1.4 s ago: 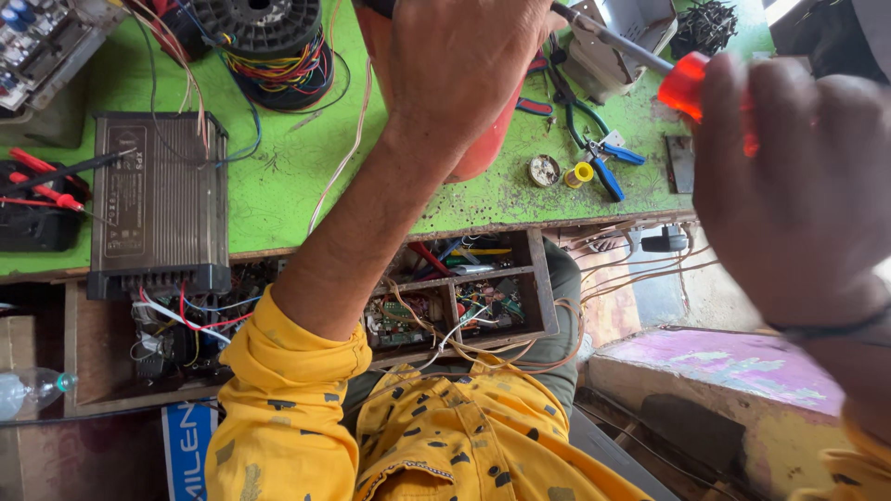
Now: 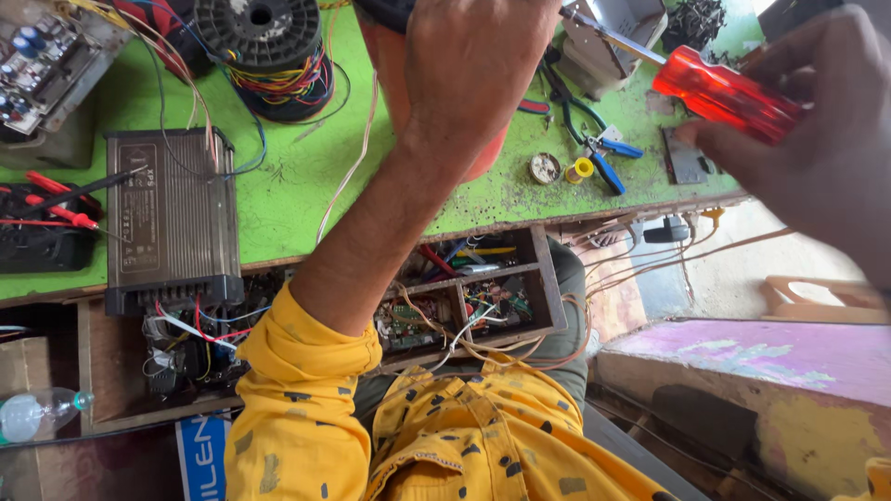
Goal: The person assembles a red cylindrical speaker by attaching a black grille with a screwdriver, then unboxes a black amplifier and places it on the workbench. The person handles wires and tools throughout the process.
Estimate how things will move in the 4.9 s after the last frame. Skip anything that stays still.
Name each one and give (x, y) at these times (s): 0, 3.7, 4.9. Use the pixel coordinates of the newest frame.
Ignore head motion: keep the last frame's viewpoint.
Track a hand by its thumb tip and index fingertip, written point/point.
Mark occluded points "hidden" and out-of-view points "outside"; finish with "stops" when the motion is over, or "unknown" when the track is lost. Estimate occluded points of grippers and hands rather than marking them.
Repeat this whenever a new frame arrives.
red-handled screwdriver: (689, 77) (559, 103) (576, 34)
red cylindrical speaker body: (445, 104) hidden (499, 70)
right hand: (681, 103)/(731, 79) (553, 124)/(560, 114) outside

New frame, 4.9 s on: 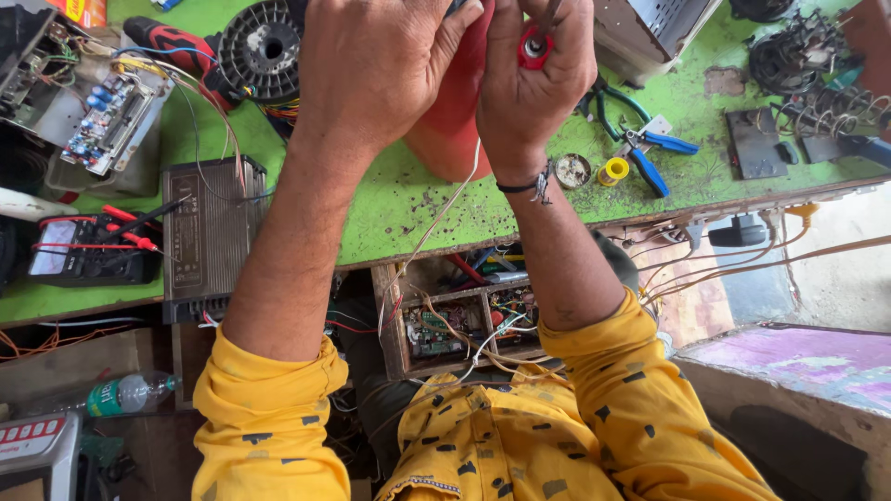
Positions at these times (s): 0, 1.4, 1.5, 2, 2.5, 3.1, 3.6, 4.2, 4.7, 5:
red-handled screwdriver: (535, 46) (605, 173) (603, 222) (627, 122) (612, 90) (594, 52) (600, 42) (583, 51) (586, 58) (613, 27)
red cylindrical speaker body: (448, 97) (463, 125) (469, 97) (463, 97) (456, 101) (450, 76) (459, 84) (457, 79) (464, 88) (464, 100)
round black speaker grille: hidden (321, 10) outside outside outside outside outside outside outside outside
left hand: (469, 11)/outside outside outside (458, 28)/outside outside (424, 34)/(411, 2) (430, 28)/outside (419, 30)/outside (424, 22)/outside outside
right hand: outside (615, 155)/(608, 87) (606, 209)/(602, 130) (635, 172)/(648, 108) (608, 129)/(625, 60) (616, 88)/(641, 41) (591, 112)/(664, 34) (605, 92)/(662, 29) (601, 95)/(669, 23) (601, 48)/(632, 41)

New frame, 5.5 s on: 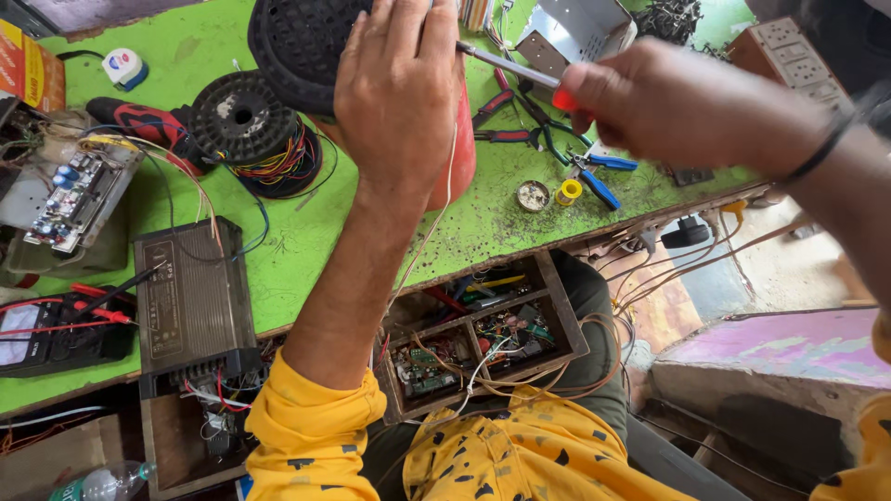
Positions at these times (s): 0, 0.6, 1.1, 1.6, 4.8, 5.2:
red-handled screwdriver: (562, 92) (610, 78) (615, 156) (636, 121) (503, 196) (503, 196)
red cylindrical speaker body: (448, 139) (436, 139) (488, 141) (472, 146) (461, 108) (458, 122)
round black speaker grille: (327, 42) (385, 77) (472, 84) (432, 105) (393, 57) (397, 64)
left hand: (456, 35)/outside (423, 114)/(379, 69) (495, 139)/(445, 50) (461, 142)/(416, 67) (458, 97)/(394, 32) (467, 108)/(411, 42)
right hand: (548, 88)/(580, 114) (618, 100)/(629, 99) (602, 164)/(610, 150) (620, 136)/(628, 115) unknown

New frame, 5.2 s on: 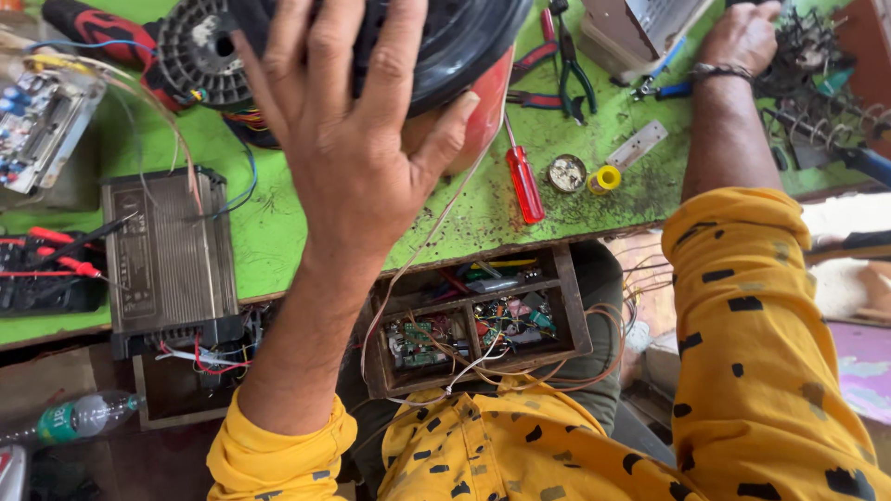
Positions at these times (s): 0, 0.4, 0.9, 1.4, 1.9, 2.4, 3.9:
red cylindrical speaker body: (466, 118) (461, 113) (459, 142) (438, 159) (443, 162) (436, 160) (470, 146)
round black speaker grille: (390, 28) outside outside outside outside outside (351, 7)
small black screw: hidden hidden (479, 99) (450, 96) (458, 104) hidden hidden
left hand: (480, 100)/outside (477, 89)/outside (439, 98)/(426, 11) (433, 100)/(409, 14) (443, 109)/(419, 19) (414, 94)/(400, 17) (466, 86)/(468, 89)

